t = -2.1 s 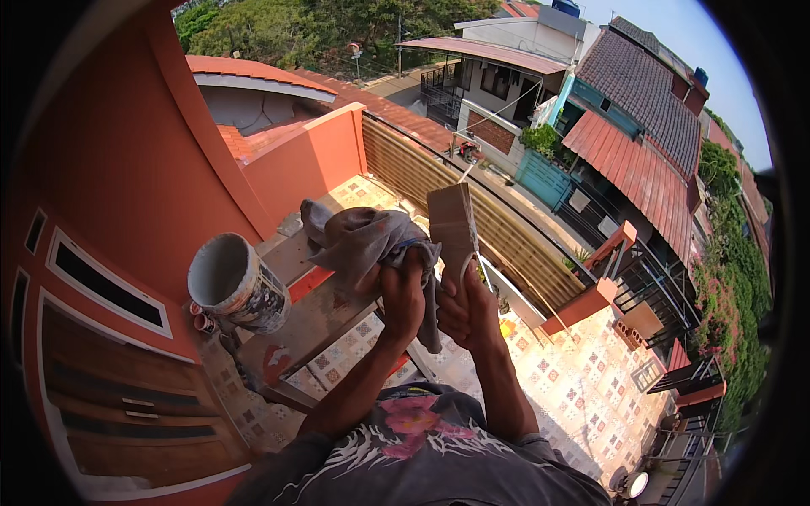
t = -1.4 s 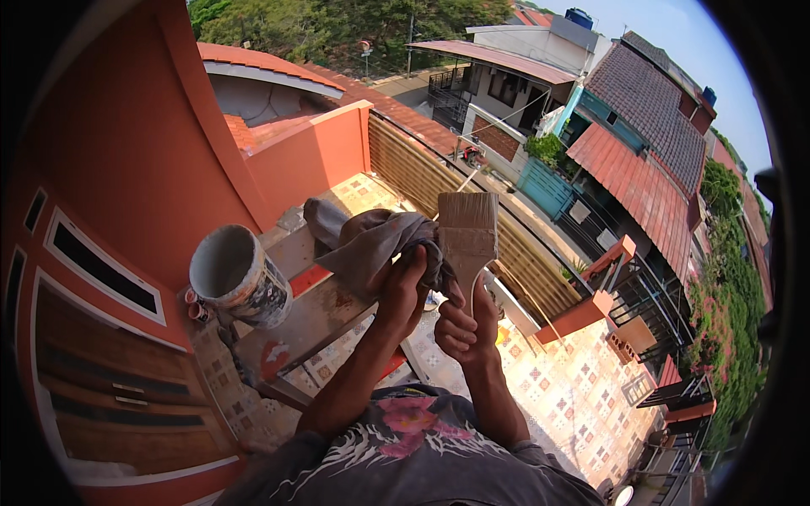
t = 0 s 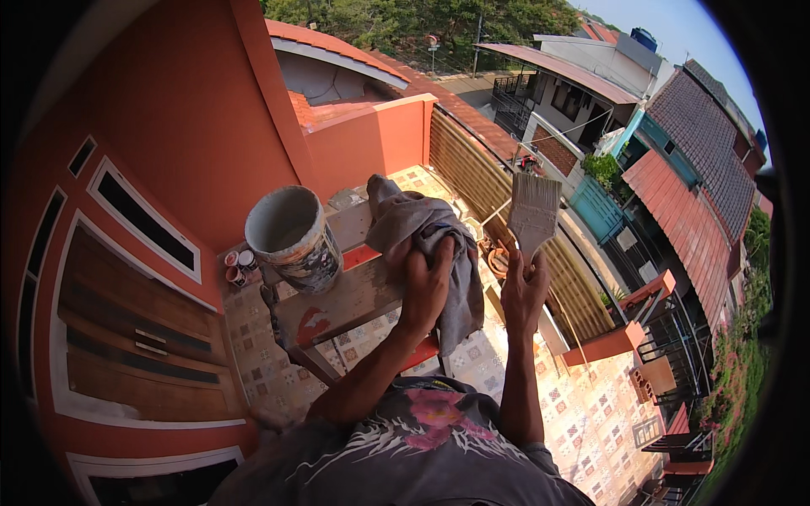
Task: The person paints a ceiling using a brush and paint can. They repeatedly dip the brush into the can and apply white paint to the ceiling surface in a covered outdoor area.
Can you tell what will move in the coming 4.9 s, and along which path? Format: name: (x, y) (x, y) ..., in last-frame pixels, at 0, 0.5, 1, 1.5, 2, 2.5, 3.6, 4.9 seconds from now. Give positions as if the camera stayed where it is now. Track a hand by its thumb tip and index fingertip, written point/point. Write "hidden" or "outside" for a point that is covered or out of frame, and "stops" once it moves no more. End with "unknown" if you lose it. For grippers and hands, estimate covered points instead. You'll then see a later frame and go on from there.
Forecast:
wide paint brush: (532, 221) (494, 217) (467, 209) (429, 196) (418, 206) (443, 200) (463, 208) hidden
gray cloth rag: (427, 247) (411, 186) (390, 257) (386, 246) stops
left hand: (448, 237)/(446, 231) (411, 154)/(414, 153) (400, 302)/(372, 276) (254, 320)/(245, 318) (251, 319)/(264, 308) (249, 323)/(262, 311) (289, 323)/(279, 320) (311, 332)/(306, 331)
right hand: (515, 250)/(515, 255) (478, 247)/(486, 262) (457, 247)/(465, 249) (419, 233)/(429, 233) (414, 244)/(422, 240) (431, 242)/(435, 230) (455, 252)/(456, 250) (438, 287)/(448, 259)

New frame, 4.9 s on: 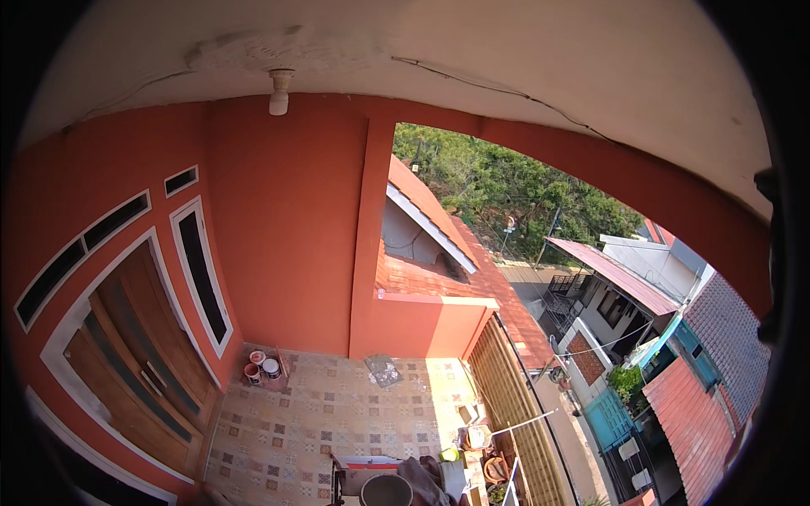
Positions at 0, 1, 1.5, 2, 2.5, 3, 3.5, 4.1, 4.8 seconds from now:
wide paint brush: hidden (444, 479) (468, 461) (448, 451) (391, 481) (385, 489) (383, 485) (386, 488) (409, 497)
left hand: outside outside/(329, 503) (342, 497)/(332, 495) (339, 496)/(334, 495) (337, 496)/(330, 494) (336, 496)/(329, 493) (349, 501)/(342, 483) (359, 505)/(351, 484) outside/(362, 484)
right hand: outside/(458, 493) outside/(448, 492) (465, 486)/(474, 483) (473, 457)/(476, 437) (408, 475)/(403, 466) (397, 483)/(389, 477) (394, 486)/(407, 477) (411, 487)/(401, 479) (437, 496)/(432, 493)

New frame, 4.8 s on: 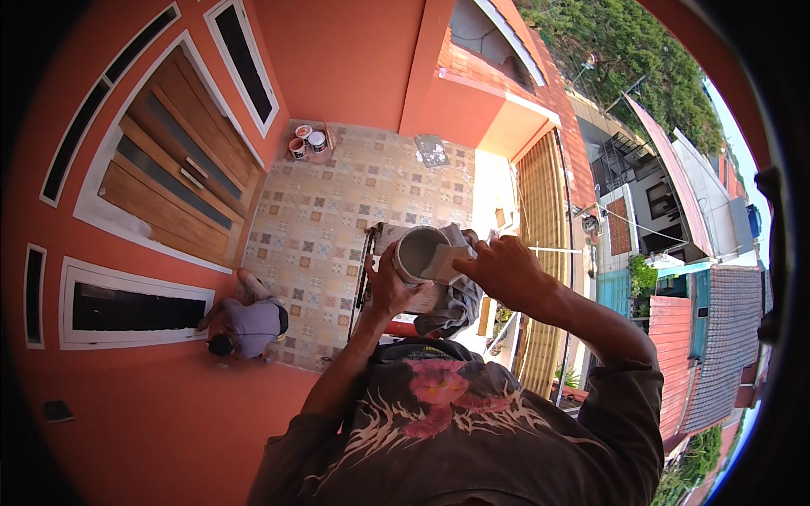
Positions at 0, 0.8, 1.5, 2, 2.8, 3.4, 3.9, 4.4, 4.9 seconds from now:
wide paint brush: (448, 263) (459, 247) (481, 248) (505, 176) outside hidden hidden hidden hidden
left hand: (431, 286)/(398, 245) (429, 287)/(397, 244) (423, 289)/(393, 242) (380, 242)/(366, 229) (380, 236)/(374, 226) (379, 243)/(376, 228) (378, 249)/(381, 232) (385, 243)/(380, 233) (384, 236)/(379, 229)
right hand: (477, 270)/(472, 265) (491, 252)/(496, 248) (513, 247)/(518, 265) (533, 203)/(523, 221) outside unknown

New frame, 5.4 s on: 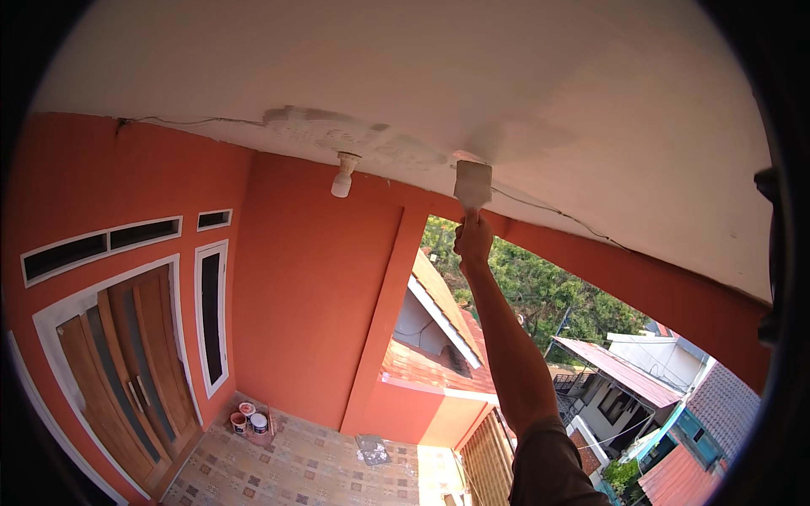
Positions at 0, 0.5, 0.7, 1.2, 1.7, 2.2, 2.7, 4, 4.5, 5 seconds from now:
wide paint brush: (472, 188) (543, 184) (509, 170) (463, 177) (485, 160) (497, 160) (458, 191) (504, 190) (626, 173) (570, 149)
right hand: (472, 205)/(461, 220) (540, 224)/(520, 238) (508, 203)/(494, 219) (463, 197)/(455, 212) (489, 185)/(474, 201) (491, 192)/(479, 208) (456, 208)/(449, 220) (501, 217)/(487, 234) (635, 219)/(602, 242) (552, 199)/(541, 216)

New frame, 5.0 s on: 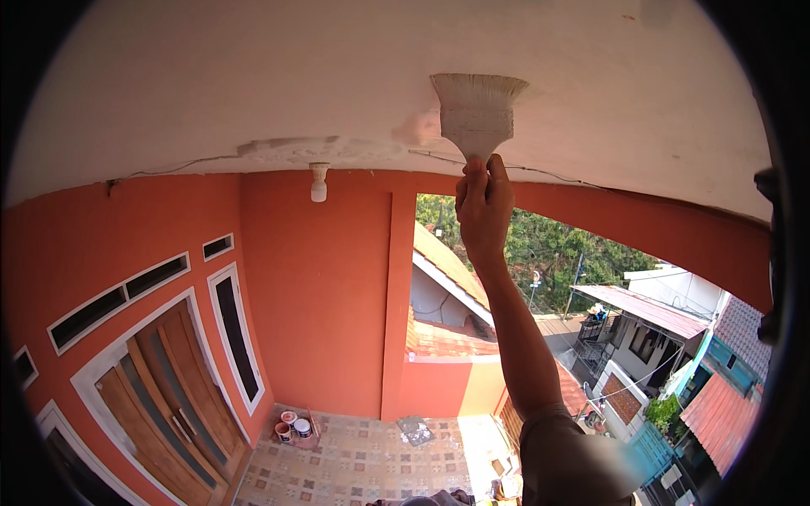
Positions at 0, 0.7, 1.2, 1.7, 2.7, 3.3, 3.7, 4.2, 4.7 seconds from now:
wide paint brush: (477, 120) (524, 120) (450, 132) (474, 132) (464, 167) (589, 134) (554, 125) (475, 181) (620, 132)
right hand: (471, 167)/(465, 183) (541, 169)/(514, 204) (450, 167)/(449, 184) (501, 157)/(485, 187) (470, 183)/(465, 201) (604, 190)/(581, 219) (530, 166)/(537, 176) (481, 195)/(484, 208) (638, 188)/(602, 216)

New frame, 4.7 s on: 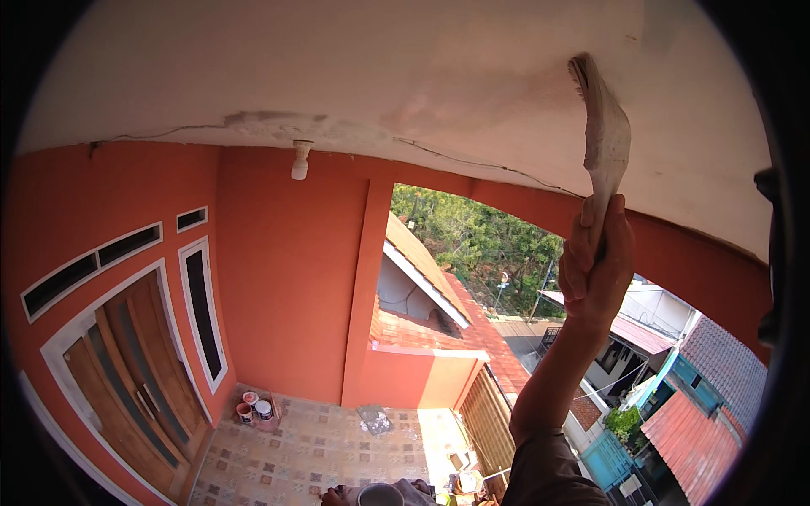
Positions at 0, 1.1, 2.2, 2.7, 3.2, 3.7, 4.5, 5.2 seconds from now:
wide paint brush: (606, 142) (434, 405) (393, 498) (388, 498) (384, 499) (382, 503) (384, 497) (381, 487)
right hand: (618, 195)/(580, 217) (460, 407)/(466, 412) (400, 496)/(412, 491) (396, 496)/(404, 496) (392, 496)/(404, 494) (408, 502)/(402, 494) (411, 492)/(399, 487) (409, 484)/(400, 479)

